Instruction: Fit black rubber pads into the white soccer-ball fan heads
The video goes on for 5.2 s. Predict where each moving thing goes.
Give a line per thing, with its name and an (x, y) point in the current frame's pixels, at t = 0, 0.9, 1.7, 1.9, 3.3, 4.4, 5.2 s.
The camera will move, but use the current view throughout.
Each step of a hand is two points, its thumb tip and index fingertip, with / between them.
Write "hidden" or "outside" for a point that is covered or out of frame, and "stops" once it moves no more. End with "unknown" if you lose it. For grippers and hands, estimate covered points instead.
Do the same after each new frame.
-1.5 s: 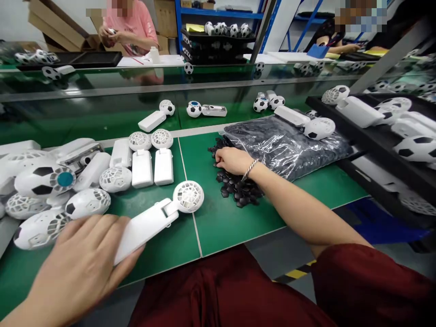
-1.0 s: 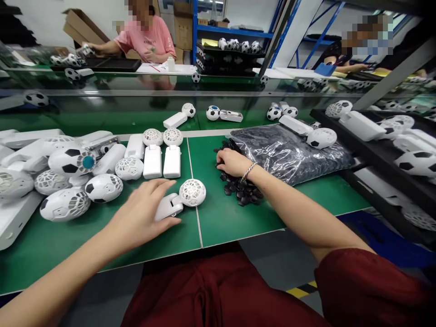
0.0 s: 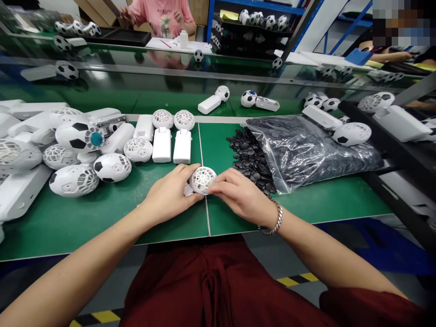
white soccer-ball handheld fan: (192, 184) (194, 184) (193, 185) (192, 185) (187, 188) (217, 185) (209, 175)
black rubber pad: (207, 192) (204, 191) (206, 191) (204, 192) (198, 201) hidden hidden
black rubber pad: hidden hidden hidden hidden (217, 198) (214, 211) (205, 199)
black rubber pad: hidden hidden hidden hidden hidden (238, 181) (233, 192)
left hand: (202, 193)/(201, 166) (203, 192)/(202, 167) (202, 194)/(202, 167) (202, 193)/(202, 167) (221, 204)/(208, 176) (216, 215)/(236, 191) (207, 203)/(226, 181)
right hand: (216, 192)/(207, 193) (207, 195)/(206, 172) unknown

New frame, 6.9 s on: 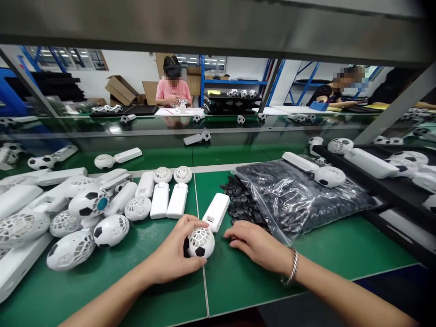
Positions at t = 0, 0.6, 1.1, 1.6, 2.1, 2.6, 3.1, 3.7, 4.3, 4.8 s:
white soccer-ball handheld fan: (208, 227) (205, 230) (205, 228) (196, 224) (209, 142) (254, 167) stops
white soccer-ball handheld fan: (117, 158) (117, 158) (117, 158) (117, 158) (163, 154) (174, 143) (176, 302) (202, 235) (187, 241) (192, 243)
black rubber pad: hidden (210, 241) (206, 247) (203, 235) hidden hidden hidden hidden hidden hidden
left hand: (200, 261)/(210, 230) (202, 253)/(208, 228) (204, 249)/(207, 230) (200, 243)/(204, 218) (159, 157)/(157, 152) (174, 148)/(172, 138) (170, 321)/(203, 270) (202, 247)/(202, 219) (192, 235)/(190, 225) (194, 255)/(196, 220)
right hand: (232, 241)/(227, 242) (214, 243)/(212, 242) (207, 246)/(212, 245) (214, 235)/(201, 213) (214, 156)/(219, 150) (230, 163)/(228, 153) (236, 234)/(233, 231) (242, 222)/(234, 223) (243, 223)/(237, 223) (234, 233)/(232, 234)

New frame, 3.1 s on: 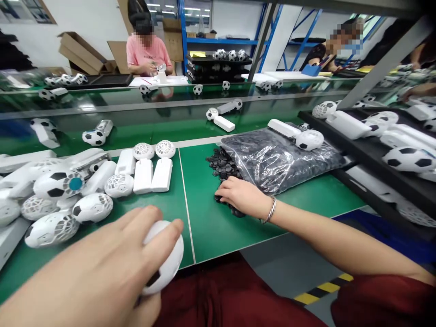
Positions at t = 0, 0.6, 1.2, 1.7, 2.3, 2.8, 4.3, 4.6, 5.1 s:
white soccer-ball handheld fan: (160, 257) (187, 203) (172, 210) (177, 210) (174, 209) (178, 222) (171, 234) (175, 233) (200, 238)
black rubber pad: hidden hidden (215, 197) (213, 197) (190, 213) (193, 227) (182, 245) (182, 246) hidden
black rubber pad: hidden (213, 211) (213, 211) (213, 211) (213, 212) (213, 214) (199, 245) (200, 248) (212, 270)
left hand: (152, 272)/(182, 229) (187, 213)/(187, 189) (175, 203)/(175, 196) (179, 220)/(180, 190) (189, 216)/(186, 190) (183, 227)/(192, 200) (203, 248)/(197, 215) (202, 247)/(200, 218) (218, 281)/(223, 235)
right hand: (219, 199)/(217, 197) (225, 188)/(218, 190) (226, 189)/(220, 189) (217, 198)/(215, 199) (192, 216)/(198, 210) (214, 216)/(212, 214) (201, 246)/(200, 229) (202, 248)/(202, 228) (214, 200)/(210, 199)

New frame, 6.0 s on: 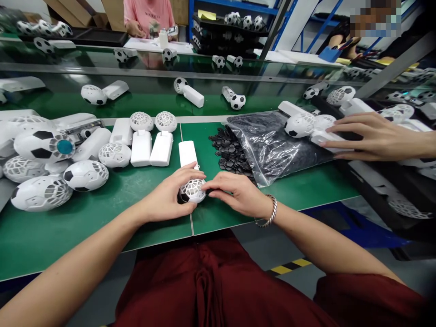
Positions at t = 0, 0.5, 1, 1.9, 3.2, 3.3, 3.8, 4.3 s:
white soccer-ball handheld fan: (191, 174) (191, 174) (192, 174) (193, 172) (195, 172) (193, 171) (193, 169) (176, 128)
black rubber pad: (204, 189) (208, 185) (204, 193) (201, 193) (179, 189) (179, 188) (177, 189) hidden
black rubber pad: hidden hidden hidden hidden (199, 181) (193, 185) (191, 184) (171, 134)
left hand: (190, 202)/(207, 180) (193, 202)/(207, 181) (204, 201)/(207, 179) (201, 198)/(208, 182) (187, 191)/(192, 168) (187, 191)/(192, 169) (190, 188)/(193, 171) (169, 136)/(166, 115)
right hand: (211, 193)/(203, 191) (214, 190)/(209, 190) (208, 192)/(202, 188) (201, 194)/(209, 190) (202, 184)/(200, 184) (197, 187)/(194, 187) (189, 189)/(194, 175) (202, 149)/(196, 137)

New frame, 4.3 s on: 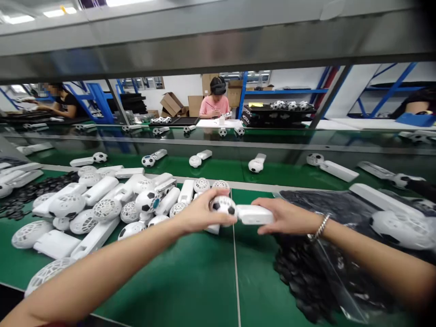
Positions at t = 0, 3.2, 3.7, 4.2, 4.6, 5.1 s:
white soccer-ball handheld fan: (240, 213) (324, 198) stops
white soccer-ball handheld fan: (257, 163) (278, 222) (234, 315) (224, 263) (230, 254) (235, 258)
black rubber pad: hidden hidden hidden hidden (277, 250) (261, 270)
right hand: (259, 231)/(251, 212) (314, 226)/(286, 218) outside/(242, 316) (292, 268)/(283, 258) (288, 257)/(282, 252) (274, 277)/(260, 274)

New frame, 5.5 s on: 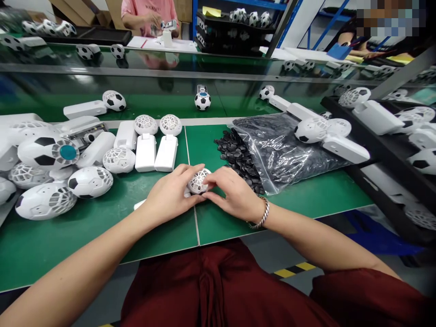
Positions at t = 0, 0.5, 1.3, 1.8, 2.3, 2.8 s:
white soccer-ball handheld fan: (189, 186) (190, 184) (191, 188) (188, 193) (181, 190) (181, 190)
black rubber pad: (203, 192) (203, 190) (205, 195) (200, 201) (191, 205) (192, 204)
black rubber pad: hidden hidden (229, 183) (219, 190) (209, 203) (208, 203)
left hand: (203, 194)/(204, 166) (202, 192)/(205, 166) (199, 195)/(203, 170) (189, 197)/(207, 173) (208, 212)/(208, 178) (210, 203)/(207, 179)
right hand: (205, 194)/(203, 186) (207, 191)/(205, 171) (231, 188)/(228, 185) (226, 193)/(218, 192) (215, 203)/(210, 204) (208, 206)/(206, 182)

